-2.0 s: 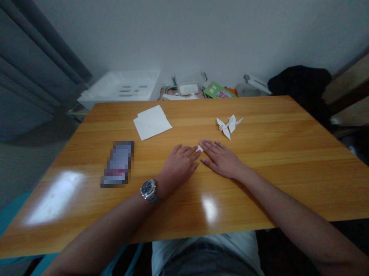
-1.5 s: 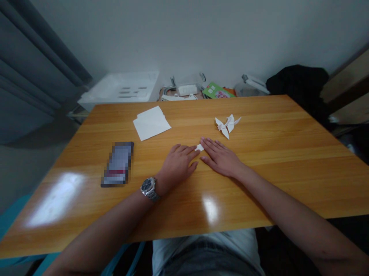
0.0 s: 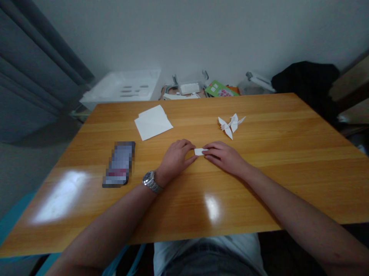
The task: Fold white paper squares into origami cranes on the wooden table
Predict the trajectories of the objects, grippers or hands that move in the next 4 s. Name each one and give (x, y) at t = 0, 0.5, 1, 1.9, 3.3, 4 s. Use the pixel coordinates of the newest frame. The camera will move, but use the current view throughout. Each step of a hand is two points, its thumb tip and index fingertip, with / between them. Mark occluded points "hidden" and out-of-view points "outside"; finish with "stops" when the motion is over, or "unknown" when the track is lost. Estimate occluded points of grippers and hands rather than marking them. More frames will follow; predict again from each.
right hand: (206, 156)/(201, 155) (206, 156)/(202, 156) (206, 154)/(203, 154) (205, 154)/(204, 153) (207, 153)/(206, 153) (207, 151)/(208, 152)

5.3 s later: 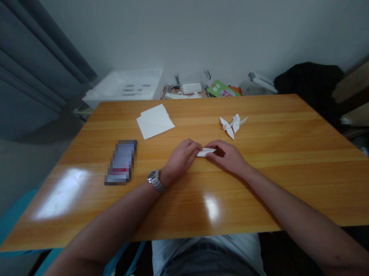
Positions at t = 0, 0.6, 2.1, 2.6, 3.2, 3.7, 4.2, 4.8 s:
left hand: (199, 151)/(202, 152) (199, 151)/(201, 152) (200, 152)/(200, 153) (201, 154)/(201, 154) (203, 162)/(205, 152) (204, 164)/(206, 152) stops
right hand: (207, 154)/(206, 149) (205, 157)/(206, 154) (207, 151)/(206, 151) (207, 152)/(205, 154) (210, 156)/(203, 149) (207, 159)/(201, 147) (207, 162)/(200, 146) (208, 156)/(204, 141)

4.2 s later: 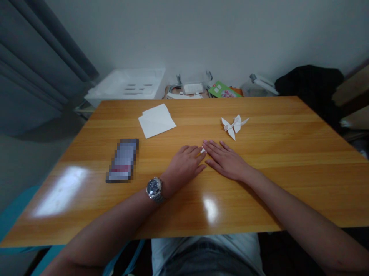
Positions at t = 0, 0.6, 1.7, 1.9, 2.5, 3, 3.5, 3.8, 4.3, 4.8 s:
left hand: (207, 165)/(207, 154) (205, 165)/(205, 154) (204, 163)/(206, 154) (204, 162)/(205, 155) (205, 161)/(208, 154) (204, 154)/(200, 145) stops
right hand: (207, 162)/(201, 146) (209, 156)/(205, 141) (211, 154)/(207, 140) (212, 151)/(207, 141) (209, 153)/(205, 149) stops

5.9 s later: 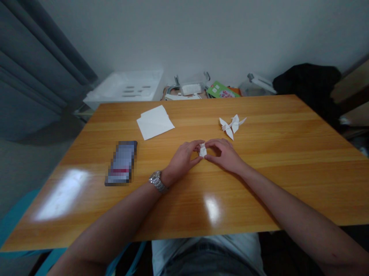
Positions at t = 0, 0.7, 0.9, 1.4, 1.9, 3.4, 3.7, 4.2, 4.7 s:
left hand: (202, 158)/(204, 144) (200, 154)/(200, 152) (200, 154)/(199, 153) (201, 154)/(200, 155) (200, 154)/(200, 155) (198, 160)/(202, 157) (194, 160)/(204, 154) (193, 160)/(202, 152) (202, 160)/(203, 151)
right hand: (205, 155)/(206, 148) (205, 155)/(206, 151) (205, 154)/(206, 151) (206, 153)/(206, 152) (206, 154)/(204, 155) (209, 161)/(204, 160) (209, 158)/(205, 156) (208, 159)/(203, 154) (208, 159)/(201, 153)

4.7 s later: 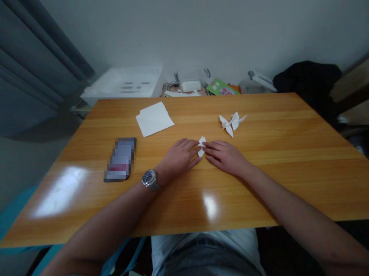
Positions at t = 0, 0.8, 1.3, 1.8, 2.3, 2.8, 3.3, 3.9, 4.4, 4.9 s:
left hand: (202, 158)/(203, 148) (199, 156)/(198, 152) (199, 153)/(197, 153) (200, 152)/(200, 150) (198, 153)/(196, 153) (199, 153)/(199, 148) (200, 153)/(202, 147) (200, 153)/(199, 151) stops
right hand: (207, 157)/(200, 150) (207, 154)/(204, 150) (208, 155)/(204, 153) (209, 150)/(206, 149) (206, 154)/(202, 152) stops

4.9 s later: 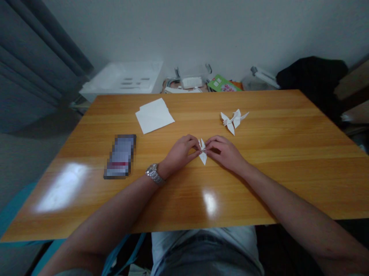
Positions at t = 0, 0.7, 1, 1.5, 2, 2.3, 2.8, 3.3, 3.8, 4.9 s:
partly folded white paper crane: (203, 152) (203, 151) (203, 150) (203, 150) (203, 150) (203, 150) (202, 141) (202, 142) (199, 146) (206, 145)
left hand: (201, 152)/(200, 151) (202, 154)/(202, 151) (199, 157)/(203, 153) (199, 159)/(203, 149) (200, 159)/(203, 148) (199, 158)/(203, 148) (203, 160)/(204, 149) (201, 156)/(201, 150) (197, 151)/(197, 145) (201, 147)/(199, 143)
right hand: (205, 151)/(205, 152) (208, 153)/(203, 154) (209, 154)/(203, 152) (210, 155)/(200, 151) (209, 156)/(201, 151) (210, 155)/(201, 150) (206, 158)/(200, 146) (208, 155)/(203, 146) (208, 152)/(202, 146) (209, 152)/(206, 142)

